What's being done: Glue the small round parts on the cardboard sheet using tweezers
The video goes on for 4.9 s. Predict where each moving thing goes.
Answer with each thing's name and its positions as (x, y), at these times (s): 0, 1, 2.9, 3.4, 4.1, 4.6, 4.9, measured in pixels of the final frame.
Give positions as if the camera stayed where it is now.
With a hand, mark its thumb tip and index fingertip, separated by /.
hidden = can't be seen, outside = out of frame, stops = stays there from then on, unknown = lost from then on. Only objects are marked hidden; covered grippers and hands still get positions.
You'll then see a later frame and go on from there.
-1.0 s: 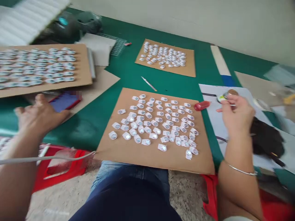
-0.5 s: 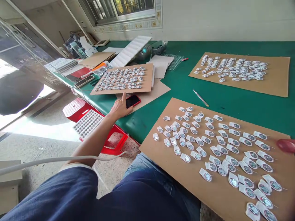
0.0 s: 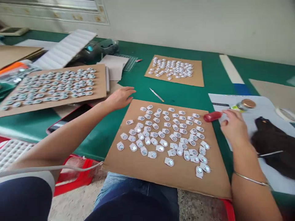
red glue squeeze bottle: (213, 117) (236, 100) hidden (195, 97) (188, 100) stops
metal tweezers: (157, 95) (152, 97) (170, 110) (171, 116) (173, 128) stops
left hand: (132, 98)/(136, 92) (162, 104)/(160, 104) (176, 112)/(176, 114) (175, 115)/(175, 118) (175, 120)/(174, 124) stops
right hand: (226, 120)/(223, 110) (228, 101)/(235, 97) unknown

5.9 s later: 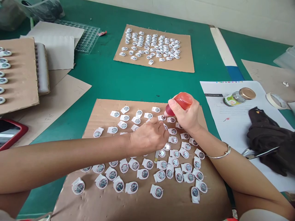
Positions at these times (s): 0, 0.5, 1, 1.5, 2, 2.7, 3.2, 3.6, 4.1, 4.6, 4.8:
red glue squeeze bottle: (179, 103) (179, 103) (181, 102) (181, 103) (205, 96) (194, 112) (191, 112) (190, 114) (189, 116) stops
metal tweezers: (159, 145) (158, 145) (157, 143) (156, 138) (149, 123) (148, 119) stops
left hand: (162, 131)/(159, 137) (161, 131)/(158, 137) (160, 129)/(158, 136) (159, 128)/(157, 134) (159, 123)/(164, 124) (159, 121)/(159, 123) stops
right hand: (169, 100)/(172, 106) (170, 99)/(173, 105) (171, 98)/(176, 105) (170, 102)/(178, 107) (196, 93)/(195, 93) (185, 111)/(187, 109) (183, 111)/(185, 110) (180, 113)/(185, 111) (179, 115)/(184, 114) stops

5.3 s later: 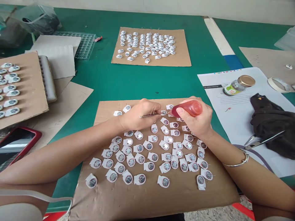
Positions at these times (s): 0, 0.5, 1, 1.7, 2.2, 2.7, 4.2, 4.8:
red glue squeeze bottle: (187, 109) (186, 109) (185, 109) (191, 105) (190, 83) (180, 90) (171, 95) (173, 94)
metal tweezers: (150, 115) (150, 114) (151, 114) (150, 113) (144, 110) (145, 116) (149, 126) (148, 125)
left hand: (157, 115)/(160, 118) (157, 115)/(160, 118) (159, 115)/(160, 118) (158, 115)/(160, 117) (153, 109)/(155, 111) (151, 112)/(153, 115) (151, 117)/(151, 123) (150, 117)/(150, 122)
right hand: (177, 109)/(181, 108) (177, 109)/(180, 107) (176, 110)/(179, 107) (185, 103)/(186, 101) (187, 74)/(185, 83) (172, 86)/(175, 90) (162, 93)/(168, 96) (163, 94)/(170, 95)

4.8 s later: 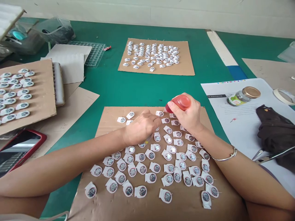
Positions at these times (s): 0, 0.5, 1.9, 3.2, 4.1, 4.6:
red glue squeeze bottle: (178, 104) (178, 105) (181, 108) (179, 110) (177, 110) (198, 97)
metal tweezers: (151, 133) (150, 127) (148, 117) (148, 116) (147, 112) (147, 108)
left hand: (154, 125)/(154, 130) (154, 123)/(156, 126) (155, 117)/(157, 121) (155, 117)/(156, 121) (154, 114)/(156, 118) (154, 113)/(153, 115)
right hand: (168, 103)/(175, 104) (167, 106)/(174, 106) (170, 107)/(177, 107) (170, 109)/(176, 109) (167, 109)/(173, 108) (197, 89)/(193, 95)

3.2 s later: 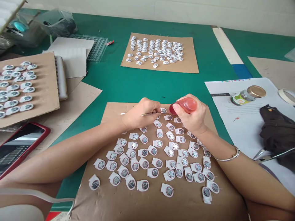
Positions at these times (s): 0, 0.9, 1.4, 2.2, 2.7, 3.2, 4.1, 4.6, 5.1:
red glue squeeze bottle: (183, 106) (181, 106) (203, 93) (182, 95) (172, 101) (168, 104) (169, 103) (170, 104) (171, 105)
metal tweezers: (151, 112) (150, 108) (151, 103) (142, 123) (146, 137) (148, 140) (148, 139) (144, 135) (144, 133)
left hand: (158, 113)/(159, 117) (157, 111)/(159, 114) (157, 109)/(157, 112) (147, 122)/(153, 122) (149, 129)/(149, 134) (150, 129)/(150, 134) (149, 129)/(150, 135) (146, 129)/(149, 133) (146, 130)/(153, 131)
right hand: (174, 105)/(180, 106) (171, 105)/(177, 104) (203, 85)/(198, 92) (174, 89)/(176, 95) (161, 100)/(167, 102) (158, 104)/(164, 107) (159, 102)/(167, 105) (159, 104)/(168, 105) (159, 106)/(169, 107)

